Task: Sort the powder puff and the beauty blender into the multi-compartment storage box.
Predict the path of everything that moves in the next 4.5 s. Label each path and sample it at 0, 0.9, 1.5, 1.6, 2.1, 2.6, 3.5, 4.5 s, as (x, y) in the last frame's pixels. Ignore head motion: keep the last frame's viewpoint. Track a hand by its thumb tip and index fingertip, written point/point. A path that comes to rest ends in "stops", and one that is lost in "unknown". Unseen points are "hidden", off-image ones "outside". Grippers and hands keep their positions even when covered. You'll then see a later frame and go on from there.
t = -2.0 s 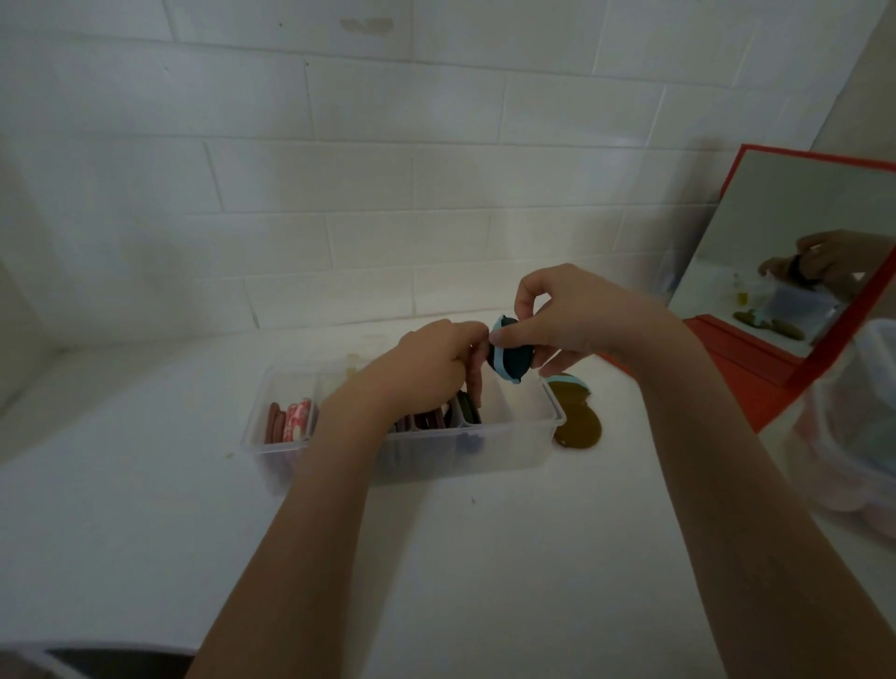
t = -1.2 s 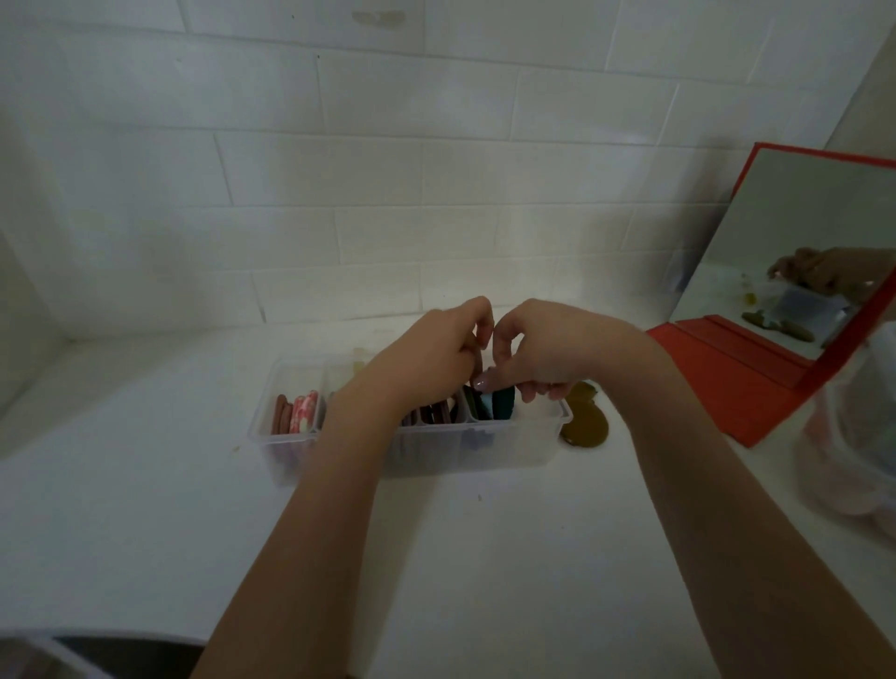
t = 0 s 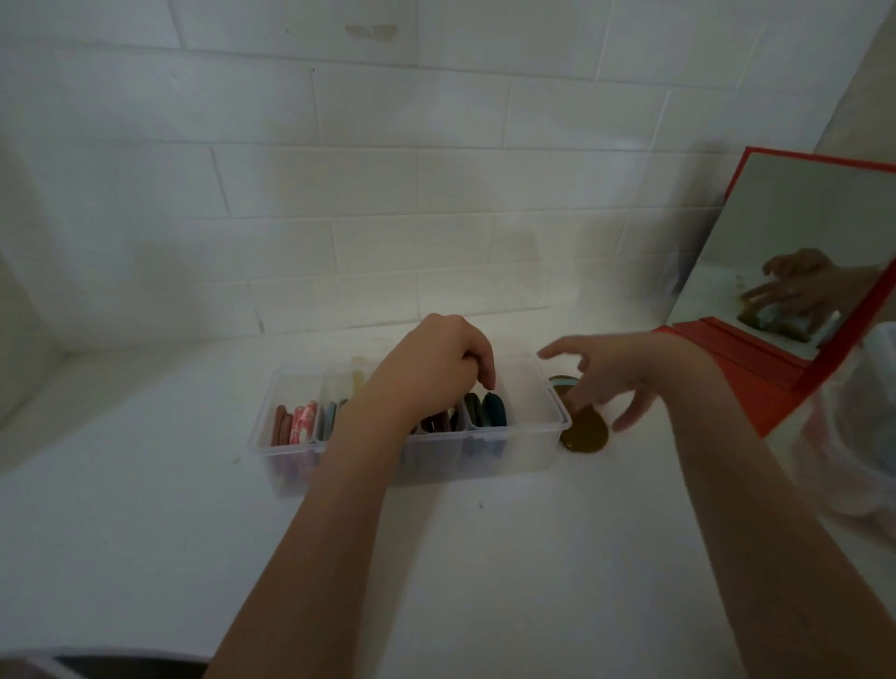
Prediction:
olive-brown powder puff: (564, 389) (569, 406) (530, 341) (529, 340) (526, 391) (521, 411) stops
olive-brown powder puff: (585, 431) (577, 446) (511, 364) (511, 366) (455, 320) (473, 326) (549, 357) (534, 404)
left hand: (451, 358)/(494, 381) (451, 358)/(493, 381) (514, 317)/(525, 302) (511, 325)/(523, 302) (431, 305)/(436, 281) (447, 310)/(458, 288) (537, 349)/(532, 401) (514, 352)/(506, 382)
right hand: (554, 418)/(537, 362) (567, 448)/(541, 415) (528, 334)/(511, 315) (527, 330)/(513, 313) (533, 367)/(507, 378) (530, 350)/(514, 342) (545, 339)/(552, 329) (526, 414)/(535, 404)

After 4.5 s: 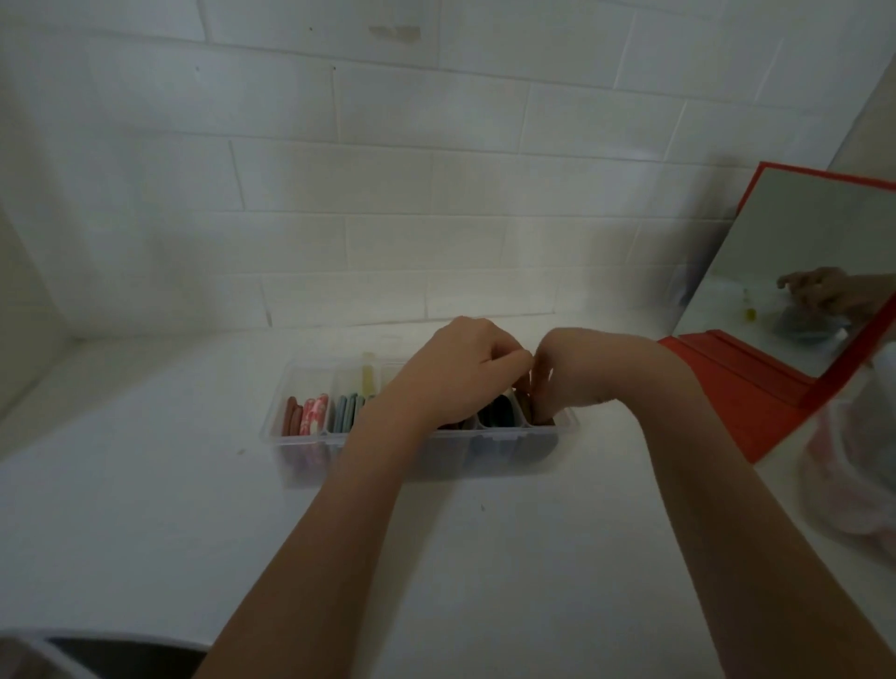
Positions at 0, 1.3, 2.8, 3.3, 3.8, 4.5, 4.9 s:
clear compartment box with yellow handle: (421, 430) (421, 430) (435, 429) (450, 420) (404, 398) (186, 334) (191, 327)
left hand: (522, 356)/(513, 385) (459, 266)/(479, 295) (399, 441)/(395, 375) (388, 442)/(373, 367) (322, 422)/(303, 365) (98, 328)/(43, 300) (145, 318)/(78, 295)
right hand: (531, 418)/(541, 409) (520, 312)/(533, 329) (482, 410)/(490, 353) (498, 428)/(520, 341) (457, 412)/(481, 351) (262, 307)/(288, 292) (251, 310)/(311, 287)

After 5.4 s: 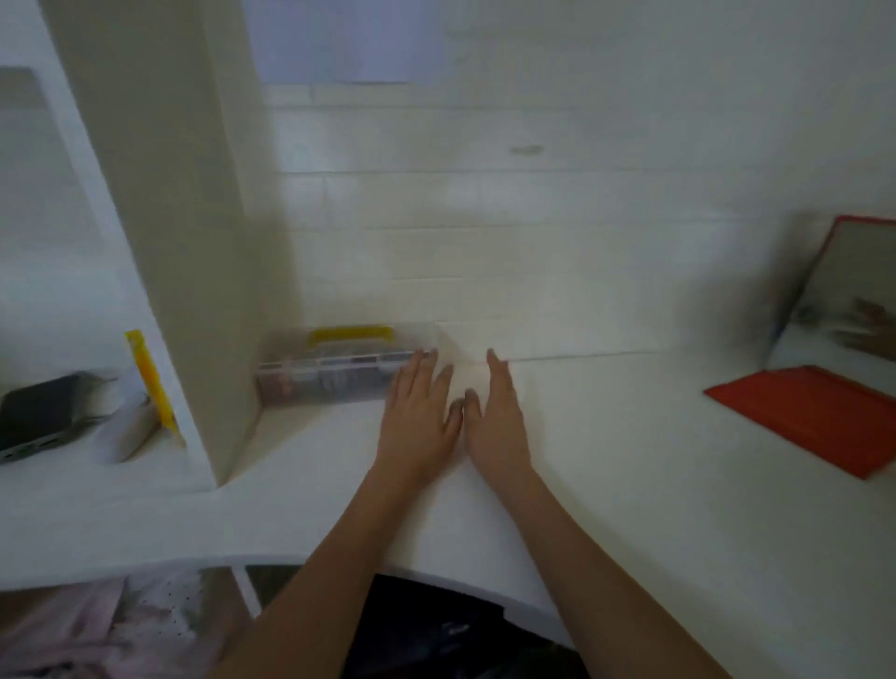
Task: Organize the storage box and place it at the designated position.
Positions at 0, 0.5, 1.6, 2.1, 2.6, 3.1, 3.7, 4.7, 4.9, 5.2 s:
clear tub of blue and green beauty blenders: hidden outside (891, 419) (460, 372) (308, 356) (439, 338) (464, 397) (534, 381) (506, 359) (503, 356)
clear tub of pink beauty blenders: hidden outside (879, 510) (460, 447) (318, 430) (342, 410) (304, 414) (312, 416) stops
left hand: (457, 397)/(449, 371) outside (848, 425)/(734, 353) (398, 394)/(372, 344) (225, 381)/(234, 370) (303, 381)/(289, 358) (368, 379)/(371, 388) (511, 414)/(518, 373) (476, 389)/(488, 347) (460, 390)/(466, 359)
right hand: (470, 389)/(487, 354) outside outside (502, 366)/(542, 347) (327, 368)/(367, 333) (477, 350)/(507, 338) (518, 375)/(532, 386) (588, 380)/(608, 373) (533, 360)/(581, 342) (530, 358)/(580, 333)

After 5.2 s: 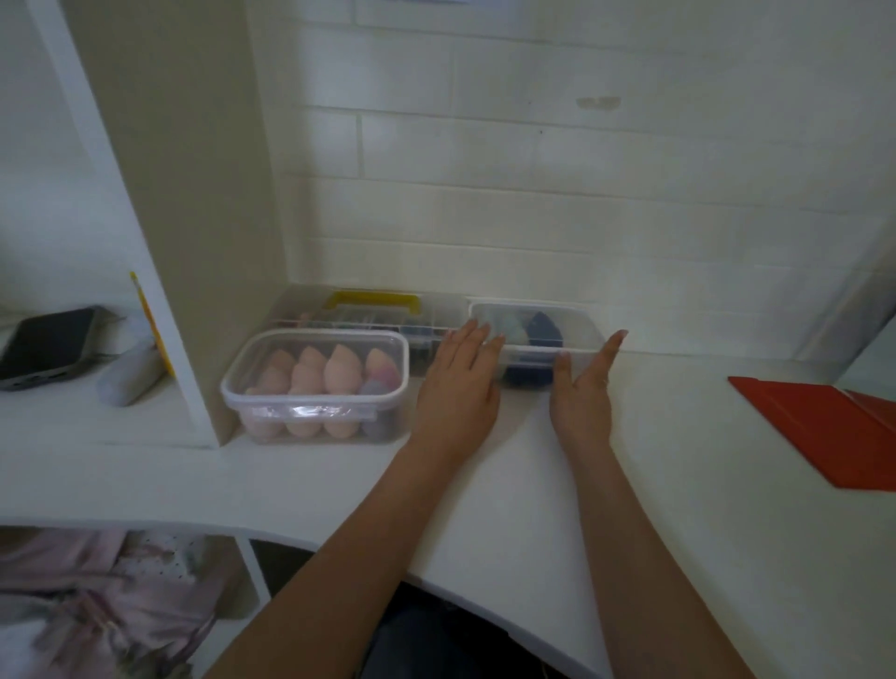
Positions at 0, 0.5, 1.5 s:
clear tub of pink beauty blenders: (318, 385) (314, 381) (376, 382)
left hand: (481, 377)/(492, 342) (402, 400)/(386, 382) (850, 473)/(856, 440)
right hand: (564, 349)/(626, 328) (533, 374)/(561, 326) (884, 473)/(865, 495)

